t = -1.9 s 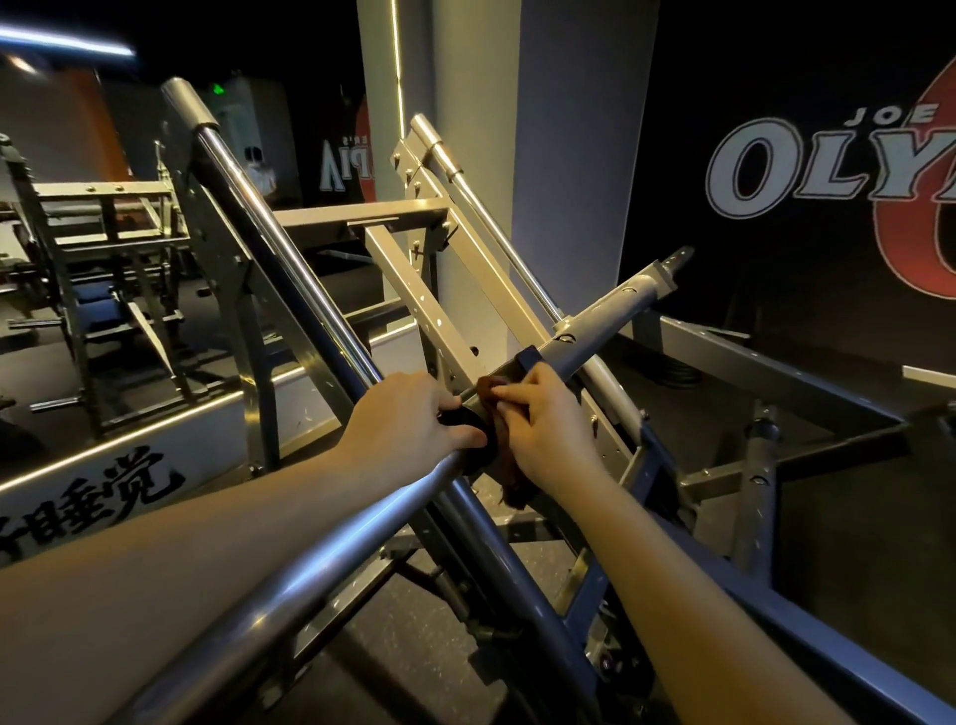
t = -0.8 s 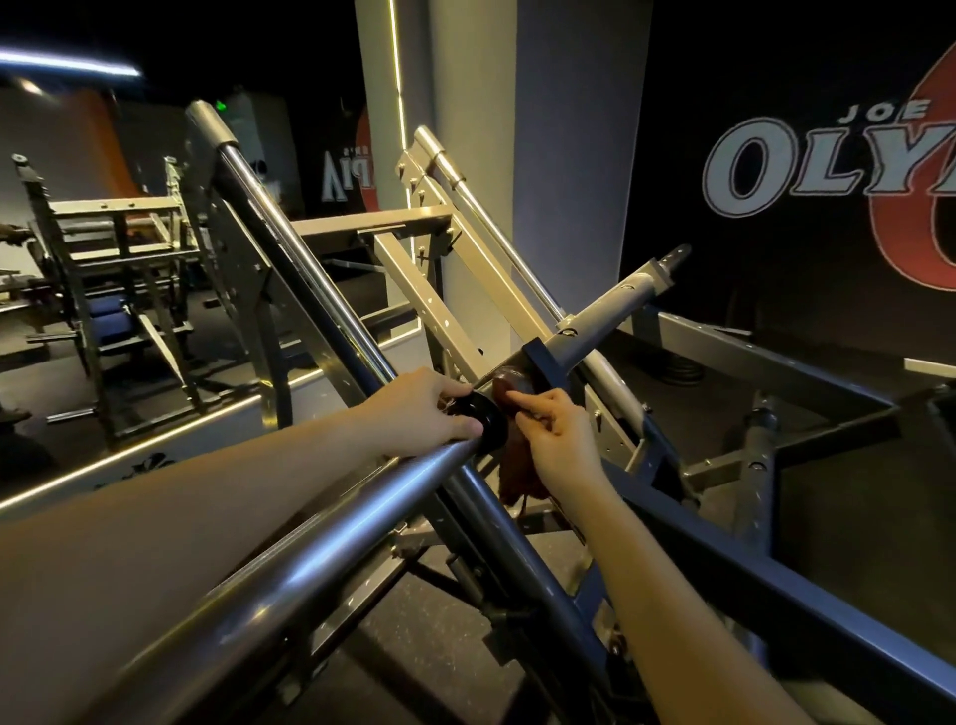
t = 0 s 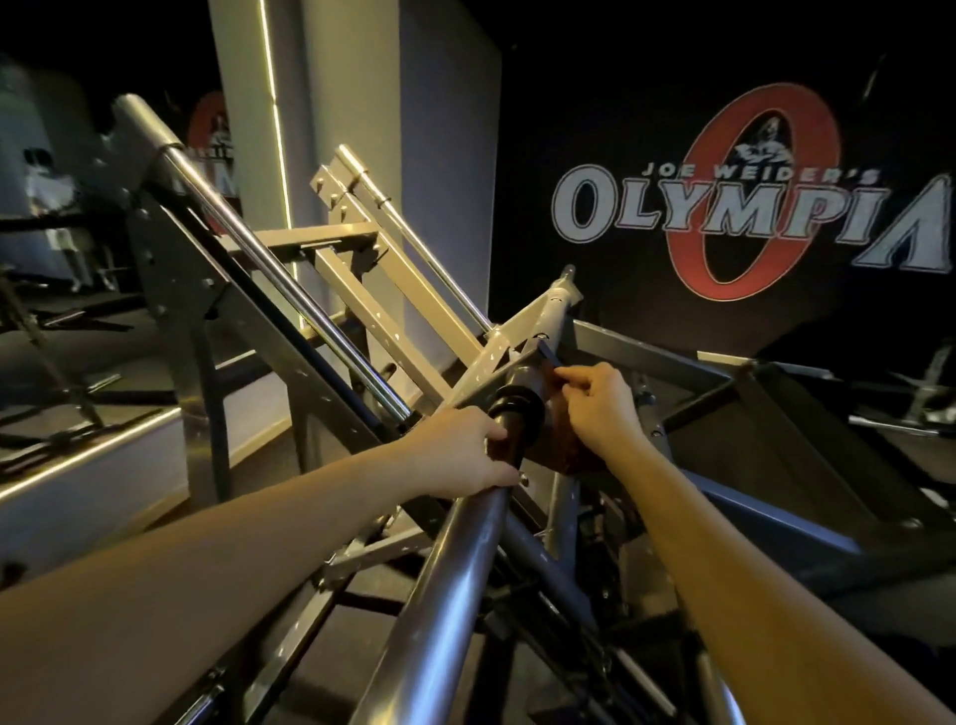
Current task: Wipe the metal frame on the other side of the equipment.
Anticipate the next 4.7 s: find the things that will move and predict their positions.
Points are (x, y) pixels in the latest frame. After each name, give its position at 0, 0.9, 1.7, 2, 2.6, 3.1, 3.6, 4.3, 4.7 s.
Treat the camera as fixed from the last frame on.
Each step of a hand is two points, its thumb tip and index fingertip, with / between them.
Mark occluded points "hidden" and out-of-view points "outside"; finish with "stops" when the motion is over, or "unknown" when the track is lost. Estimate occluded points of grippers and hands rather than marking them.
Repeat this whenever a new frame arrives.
dark red cleaning cloth: (559, 426) (431, 384) (327, 410) (345, 445) (374, 505) (395, 514) (412, 529) (426, 505) (436, 467)
left hand: (527, 470)/(514, 465) (391, 363)/(392, 333) (340, 359)/(338, 364) (361, 408)/(359, 410) (395, 462)/(392, 463) (394, 488)/(416, 475) (419, 508)/(412, 505) (394, 474)/(414, 469) (417, 437)/(424, 420)
right hand: (568, 383)/(556, 365) (428, 344)/(400, 332) (346, 381)/(352, 370) (365, 426)/(368, 426) (412, 493)/(410, 504) (417, 517)/(424, 506) (441, 531)/(447, 527) (431, 511)/(455, 496) (448, 470)/(467, 460)

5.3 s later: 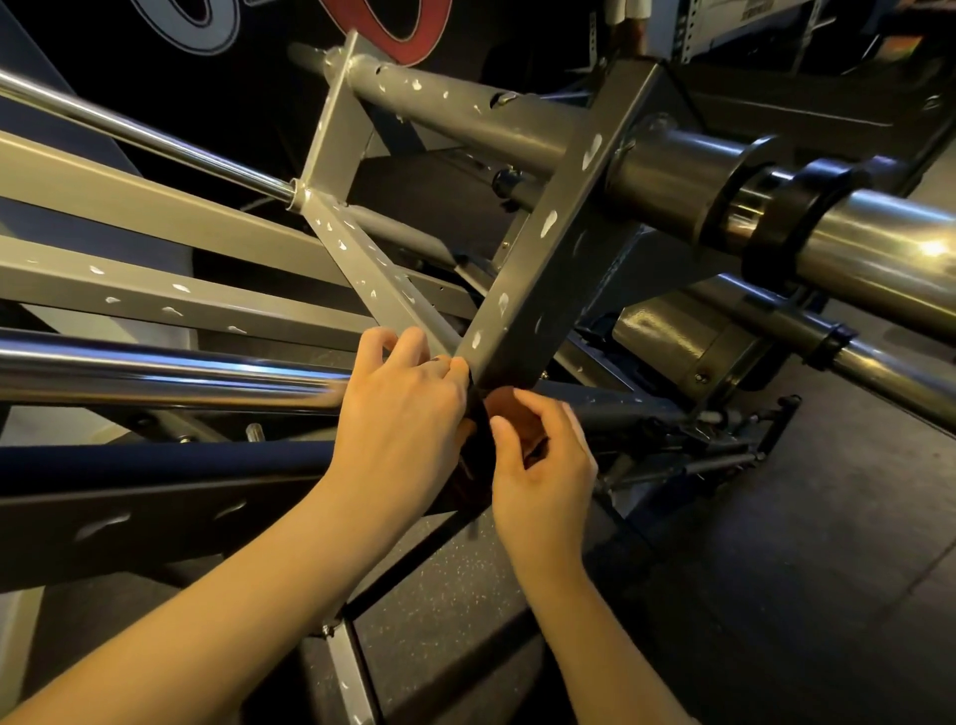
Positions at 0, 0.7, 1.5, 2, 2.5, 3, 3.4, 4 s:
dark red cleaning cloth: (511, 417) (527, 442) (581, 424) (546, 437) (570, 444) (549, 423) (570, 434) (573, 433)
left hand: (481, 415)/(453, 385) (477, 425)/(446, 393) (513, 429)/(483, 338) (510, 415)/(479, 338) (509, 417)/(476, 337) (507, 416)/(478, 337) (509, 417)/(477, 336) (506, 423)/(478, 336)
right hand: (504, 421)/(516, 391) (536, 419)/(536, 398) (584, 413)/(586, 394) (540, 442)/(543, 425) (557, 444)/(570, 427) (550, 390)/(545, 376) (574, 406)/(571, 390) (577, 402)/(572, 391)

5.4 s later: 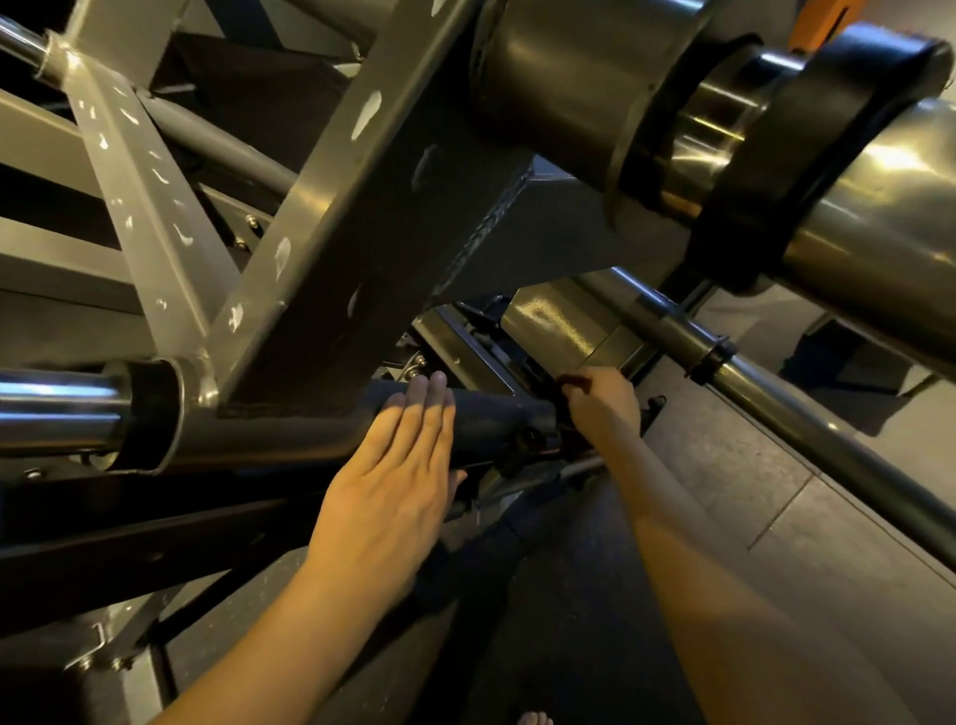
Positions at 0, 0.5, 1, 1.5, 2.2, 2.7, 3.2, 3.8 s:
dark red cleaning cloth: (571, 392) (508, 386) (529, 398) (517, 510) (536, 556) (524, 503) (556, 530) (548, 509)
left hand: (453, 451)/(431, 377) (452, 456)/(429, 379) (456, 471)/(427, 384) (522, 587)/(519, 486) (517, 628)/(514, 577) (481, 530)/(467, 502) (507, 539)/(498, 523) (520, 519)/(513, 502)
right hand: (563, 389)/(563, 380) (501, 391)/(498, 368) (525, 391)/(525, 379) (512, 495)/(501, 470) (541, 545)/(550, 518) (526, 488)/(537, 482) (562, 514)/(571, 506) (555, 495)/(562, 485)

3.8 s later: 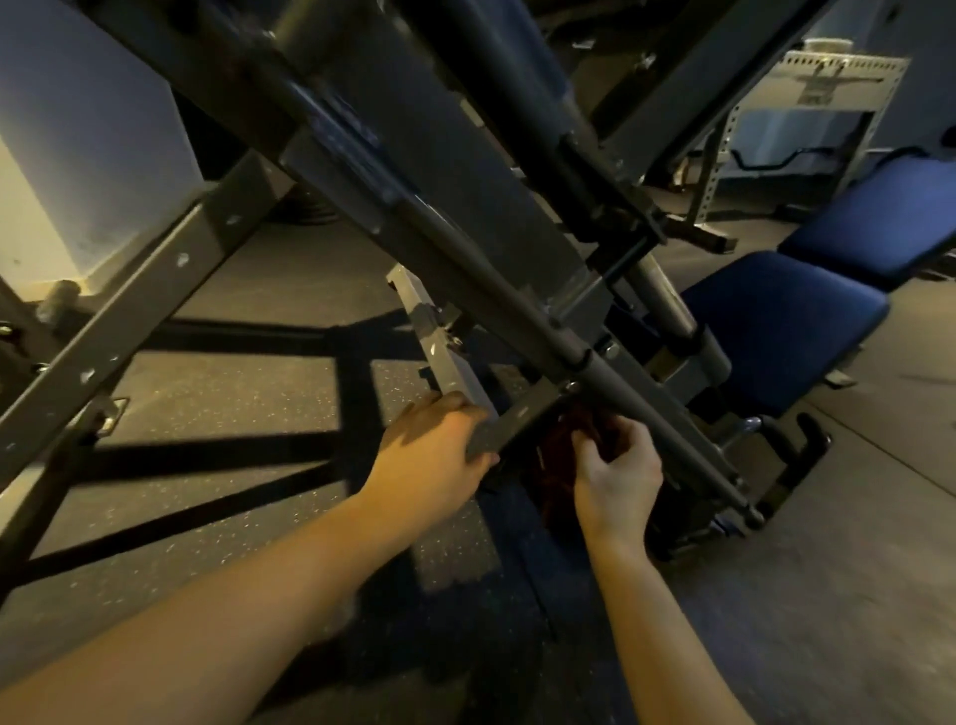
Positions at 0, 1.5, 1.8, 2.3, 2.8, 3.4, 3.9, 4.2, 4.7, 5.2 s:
dark red cleaning cloth: (565, 457) (534, 473) (514, 476) (486, 511) (490, 482) (487, 477) (508, 493) (487, 458) (513, 395) (526, 413)
left hand: (499, 450)/(494, 418) (500, 436)/(501, 418) (498, 437)/(506, 420) (494, 442)/(503, 418) (494, 438)/(501, 420) (488, 432)/(503, 420) (516, 502)/(521, 469) (524, 472)/(491, 457) (519, 400)/(514, 374) (524, 411)/(523, 391)
right hand: (581, 429)/(599, 408) (562, 453)/(574, 444) (534, 460)/(548, 448) (504, 486)/(518, 468) (506, 466)/(522, 449) (508, 455)/(523, 442) (527, 481)/(534, 458) (553, 459)/(507, 459) (556, 467)/(546, 441) (533, 461)/(545, 423)

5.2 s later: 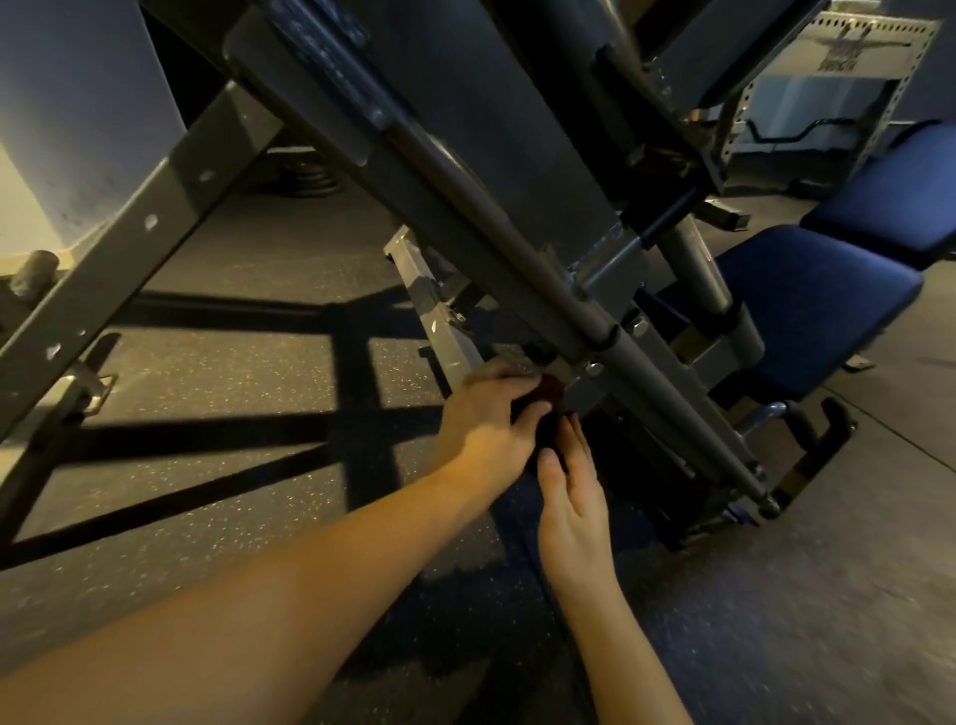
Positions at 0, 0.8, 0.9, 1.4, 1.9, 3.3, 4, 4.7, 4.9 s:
dark red cleaning cloth: (538, 398) (497, 438) (498, 440) (472, 441) (470, 431) (434, 328) (426, 337) (440, 332) (424, 297)
left hand: (535, 396)/(535, 373) (497, 446)/(503, 422) (494, 453)/(503, 429) (469, 456)/(470, 434) (473, 435)/(477, 428) (434, 331)/(437, 326) (426, 339)/(431, 334) (431, 333)/(444, 326) (424, 300)/(428, 303)
right hand: (546, 452)/(560, 409) (538, 451)/(551, 409) (534, 449)/(550, 408) (501, 459)/(542, 410) (466, 445)/(495, 383) (461, 426)/(484, 405) (472, 410)/(489, 376) stops

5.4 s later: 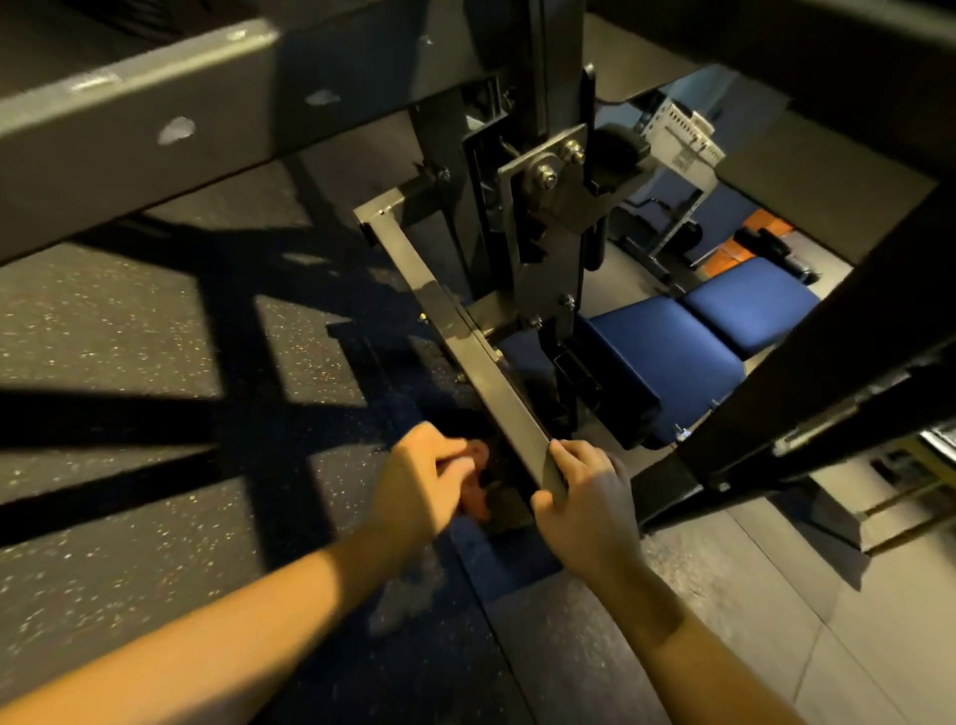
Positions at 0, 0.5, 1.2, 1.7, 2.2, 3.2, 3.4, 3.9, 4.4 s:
dark red cleaning cloth: (474, 483) (504, 430) (434, 347) (427, 156) (365, 114) (380, 109) (439, 58) (395, 69) (321, 108)
left hand: (470, 461)/(471, 457) (505, 424)/(511, 411) (433, 310)/(410, 289) (236, 23)/outside (267, 51)/(240, 40) (256, 52)/(244, 40) (258, 52)/(240, 41) (257, 56)/(235, 41) (93, 71)/(53, 31)
right hand: (541, 488)/(554, 440) (540, 489)/(553, 440) (381, 386)/(436, 309) (457, 93)/(456, 86) (362, 94)/(378, 45) (378, 102)/(374, 73) (428, 58)/(433, 19) (380, 63)/(390, 45) (297, 97)/(319, 66)

